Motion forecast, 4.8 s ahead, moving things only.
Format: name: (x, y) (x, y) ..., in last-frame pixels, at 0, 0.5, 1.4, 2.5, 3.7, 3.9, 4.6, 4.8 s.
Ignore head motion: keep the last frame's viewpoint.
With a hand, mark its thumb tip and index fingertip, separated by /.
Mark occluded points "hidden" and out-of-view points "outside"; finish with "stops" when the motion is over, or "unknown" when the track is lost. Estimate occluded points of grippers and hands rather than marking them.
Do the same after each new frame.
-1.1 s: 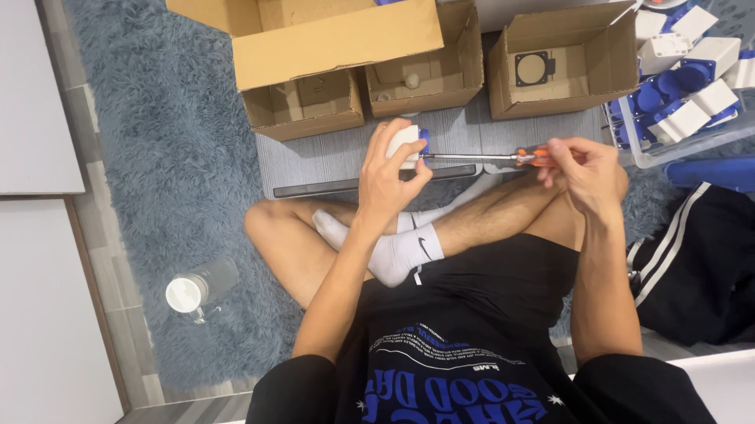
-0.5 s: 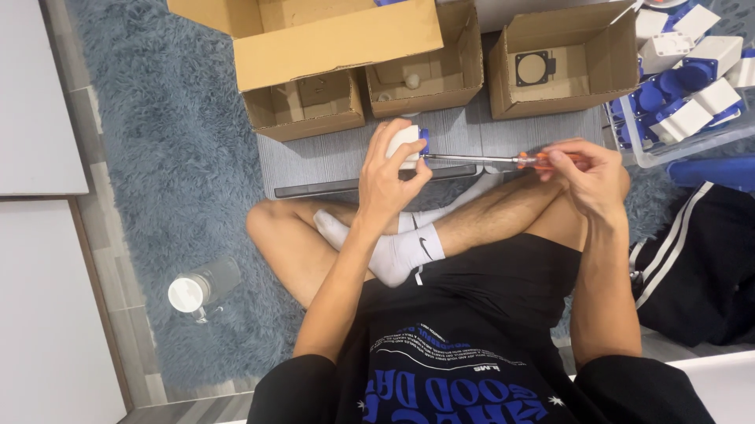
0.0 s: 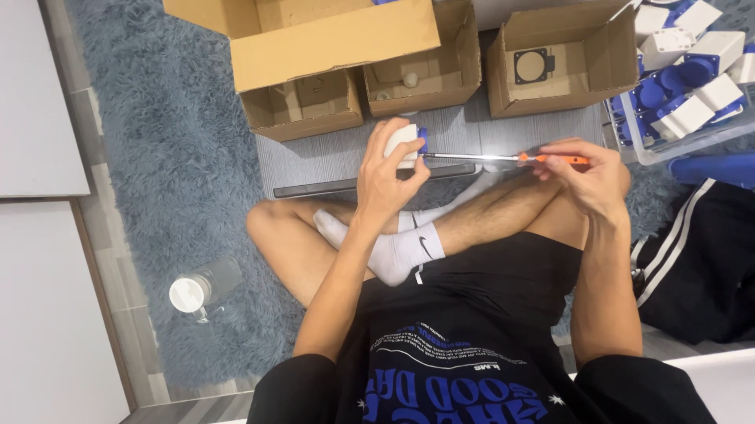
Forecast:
orange-handled screwdriver: (514, 158) (518, 160) (536, 149) (532, 165) (515, 165) (514, 167) (515, 162) (515, 161)
left hand: (416, 158)/(421, 148) (418, 156)/(421, 147) (366, 128)/(356, 135) (429, 161)/(420, 154) (427, 159)/(427, 147) stops
right hand: (545, 161)/(543, 150) (549, 160)/(543, 151) (582, 166)/(575, 147) (589, 168)/(586, 160) (550, 170)/(548, 156) (553, 157)/(541, 162) (548, 161)/(546, 158) (546, 174)/(553, 161)

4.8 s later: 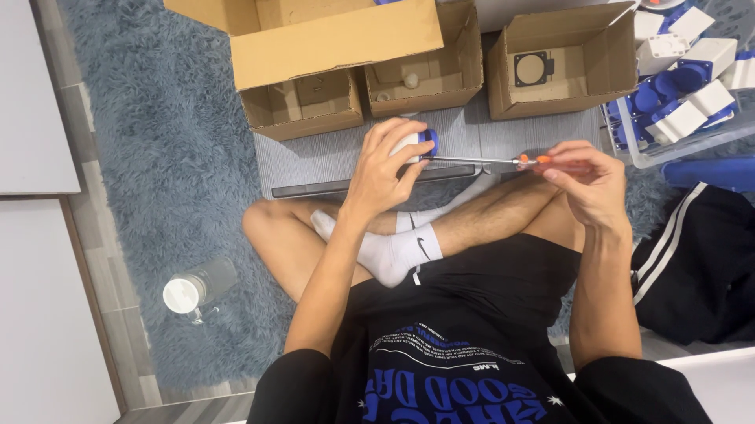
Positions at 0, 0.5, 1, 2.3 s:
right hand: (544, 175)/(552, 162) (544, 161)/(543, 156) (544, 156)/(537, 150) (553, 149)/(538, 151)

